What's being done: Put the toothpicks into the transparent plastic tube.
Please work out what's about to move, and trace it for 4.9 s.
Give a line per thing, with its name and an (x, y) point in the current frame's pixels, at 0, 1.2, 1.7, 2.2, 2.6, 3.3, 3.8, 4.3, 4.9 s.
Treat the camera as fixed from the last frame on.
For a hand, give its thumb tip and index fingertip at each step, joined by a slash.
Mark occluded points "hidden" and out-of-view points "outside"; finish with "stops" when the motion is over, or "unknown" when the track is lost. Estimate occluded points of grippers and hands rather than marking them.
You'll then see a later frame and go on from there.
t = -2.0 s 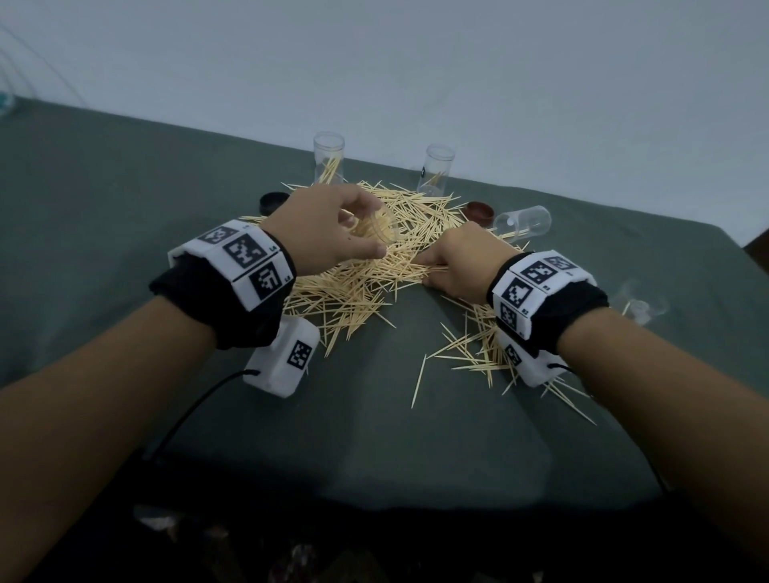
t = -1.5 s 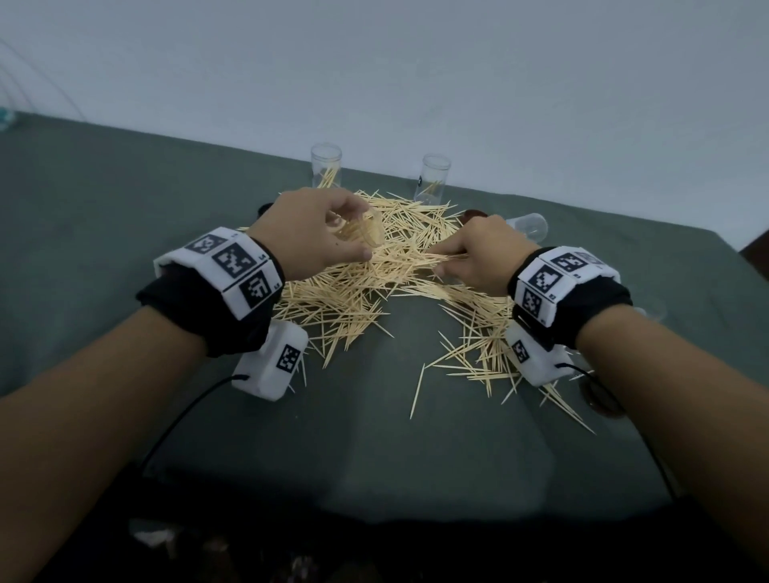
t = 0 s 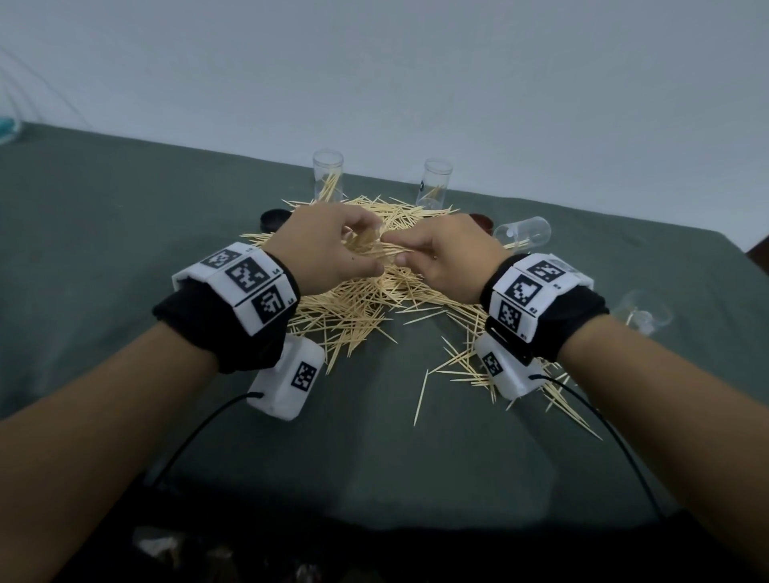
transparent plastic tube: (359, 238) (359, 241) (365, 244) (362, 241) (366, 241) (363, 240) (370, 245) (372, 247) (374, 241)
bunch of toothpicks: (387, 248) (402, 239) (396, 240) (397, 237) (396, 242) (388, 243) (385, 245) (385, 243) hidden
left hand: (386, 264)/(381, 224) (387, 265)/(380, 228) (394, 268)/(388, 234) (391, 263)/(383, 228) (397, 262)/(386, 227) (394, 261)/(383, 226) (397, 268)/(388, 230) (402, 268)/(397, 235) (397, 246)/(389, 216)
right hand: (394, 259)/(376, 240) (389, 254)/(385, 232) (388, 245)/(381, 233) (393, 250)/(388, 222) (407, 241)/(386, 225) (395, 248)/(384, 231) (394, 246)/(395, 236) (398, 241)/(385, 228) (439, 224)/(391, 209)

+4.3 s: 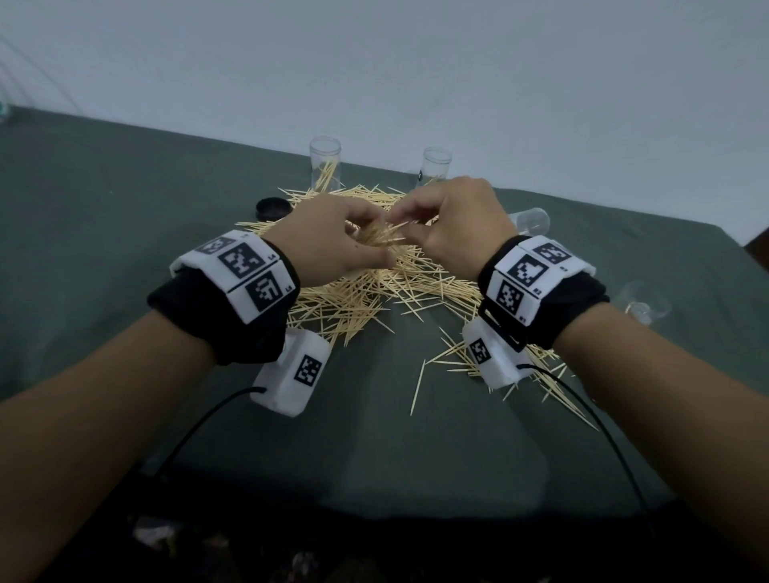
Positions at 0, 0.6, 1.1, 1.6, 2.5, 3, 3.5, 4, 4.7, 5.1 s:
transparent plastic tube: (370, 236) (372, 229) (363, 217) (367, 215) (340, 193) (334, 187) (354, 195) (356, 203) stops
left hand: (400, 257)/(395, 224) (395, 235)/(387, 205) (392, 246)/(387, 199) (392, 241)/(388, 193) (359, 223)/(350, 171) (353, 218)/(340, 167) (372, 222)/(362, 176) (372, 230)/(363, 188) stops
right hand: (396, 230)/(383, 216) (438, 214)/(389, 197) (436, 225)/(384, 210) (432, 219)/(384, 192) (408, 204)/(391, 188) (349, 271)/(367, 259) (402, 282)/(406, 216) (413, 291)/(405, 222) (401, 285)/(399, 251) (401, 286)/(397, 261)

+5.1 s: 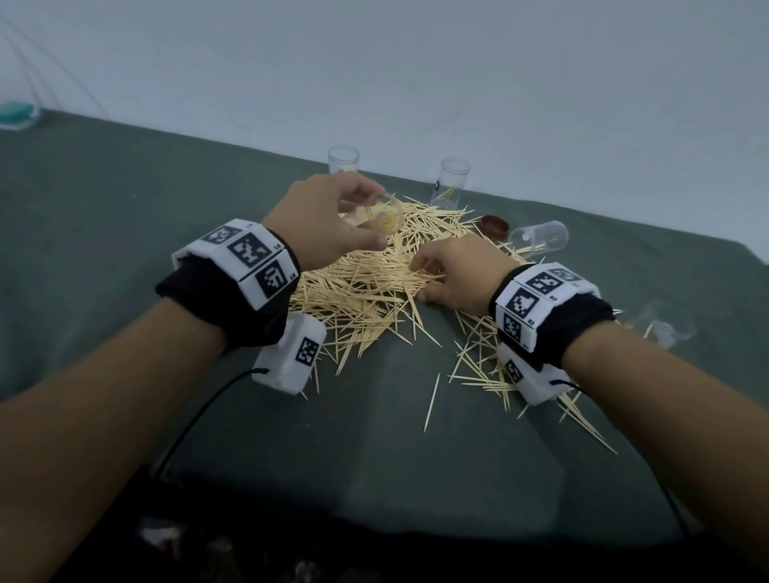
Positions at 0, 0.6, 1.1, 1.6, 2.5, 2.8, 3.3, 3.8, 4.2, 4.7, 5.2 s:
transparent plastic tube: (374, 215) (371, 213) (362, 220) (361, 229) (366, 231) (364, 231) (382, 238) (375, 237) (372, 234) (382, 243) (380, 242)
bunch of toothpicks: (416, 276) (422, 261) (440, 231) (437, 215) (409, 227) (408, 228) (406, 234) (397, 238) (404, 237) (406, 236) (401, 241)
left hand: (392, 244)/(385, 199) (388, 242)/(382, 195) (378, 245)/(373, 197) (380, 252)/(375, 206) (393, 252)/(380, 213) (392, 253)/(378, 213) (403, 262)/(395, 220) (403, 258)/(390, 217) (398, 255)/(384, 217) (409, 267)/(398, 235) (406, 262)/(395, 229)
right hand: (417, 298)/(413, 271) (433, 266)/(421, 251) (449, 234)/(440, 230) (436, 221)/(424, 208) (411, 231)/(403, 219) (409, 234)/(399, 220) (410, 240)/(400, 227) stops

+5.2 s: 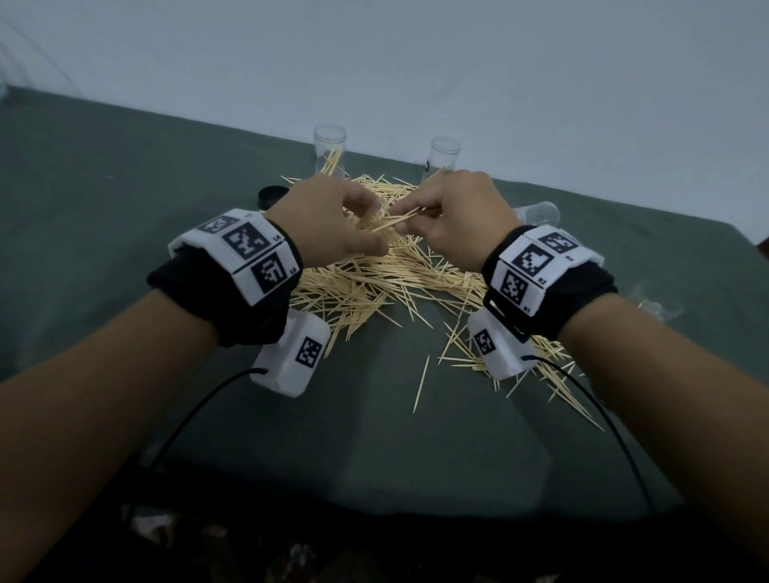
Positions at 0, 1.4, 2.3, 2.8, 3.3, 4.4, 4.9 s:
transparent plastic tube: (367, 222) (373, 225) (370, 212) (381, 212) stops
left hand: (394, 243)/(382, 209) (405, 243)/(394, 204) (399, 233)/(384, 198) (403, 235)/(393, 195) (400, 227)/(391, 184) (401, 236)/(406, 186) (399, 235)/(399, 185)
right hand: (394, 223)/(385, 207) (407, 215)/(388, 208) (398, 199)/(389, 189) (420, 195)/(388, 194) (428, 209)/(376, 190) (417, 234)/(381, 199) (426, 229)/(383, 202)

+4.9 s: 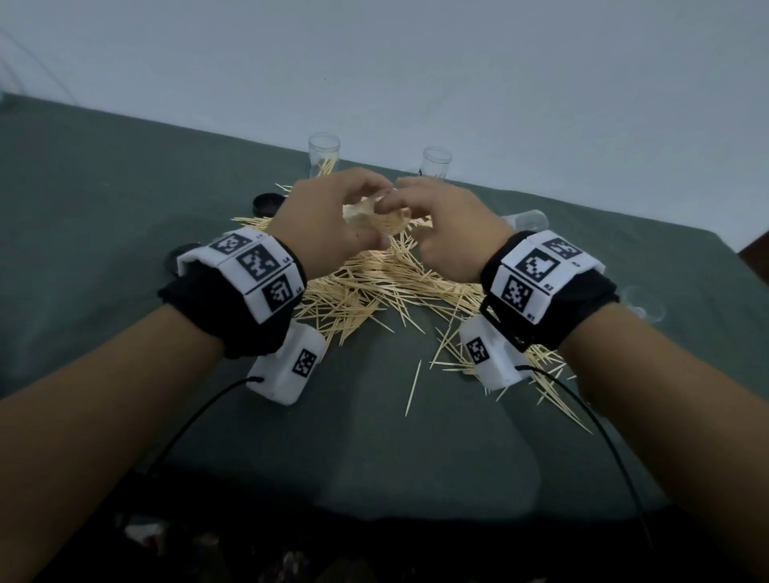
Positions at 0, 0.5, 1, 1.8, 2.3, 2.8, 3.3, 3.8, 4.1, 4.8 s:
transparent plastic tube: (371, 215) (369, 215) (368, 219) (367, 221) (360, 216) (342, 214) (355, 224) (370, 235) (367, 226) (369, 227)
bunch of toothpicks: hidden hidden hidden (413, 280) (419, 269) (430, 230) (404, 228) (385, 232) stops
left hand: (391, 242)/(391, 193) (382, 246)/(380, 198) (378, 251)/(378, 201) (378, 251)/(378, 203) (374, 246)/(373, 198) (354, 241)/(357, 188) (371, 248)/(368, 196) (382, 260)/(386, 209) (392, 248)/(383, 202) (396, 250)/(384, 207)
right hand: (417, 236)/(375, 210) (467, 329)/(468, 265) (423, 308)/(424, 251) (429, 294)/(417, 266) (437, 270)/(429, 265) (444, 237)/(437, 222) (418, 236)/(411, 220) (407, 239)/(408, 240) (398, 234)/(395, 218) (402, 236)/(388, 222)

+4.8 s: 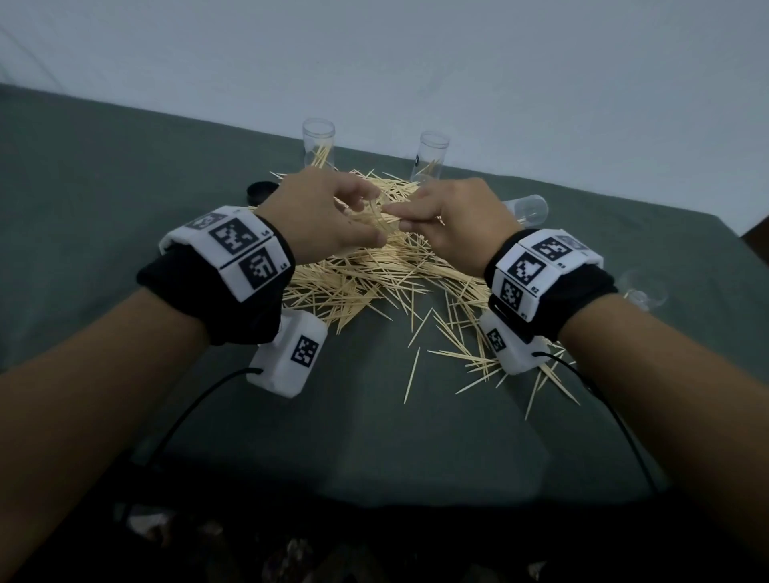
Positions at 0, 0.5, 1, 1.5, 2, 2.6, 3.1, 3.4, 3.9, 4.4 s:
transparent plastic tube: (365, 213) (363, 212) (369, 218) (383, 219) (398, 223) (395, 226) (389, 224) (389, 223) (385, 221) (383, 220)
left hand: (393, 235)/(380, 192) (392, 234)/(377, 192) (396, 238)/(384, 194) (410, 240)/(403, 195) (418, 243)/(410, 195) (415, 248)/(410, 201) (410, 246)/(403, 202) (408, 242)/(401, 198) (406, 238)/(399, 194) (401, 239)/(398, 195)
right hand: (400, 222)/(385, 209) (396, 217)/(383, 185) (398, 212)/(390, 196) (403, 207)/(402, 193) (464, 287)/(453, 231) (457, 289)/(445, 246) (452, 280)/(444, 244) (427, 301)/(429, 243) (436, 275)/(427, 250) (437, 269)/(436, 260)

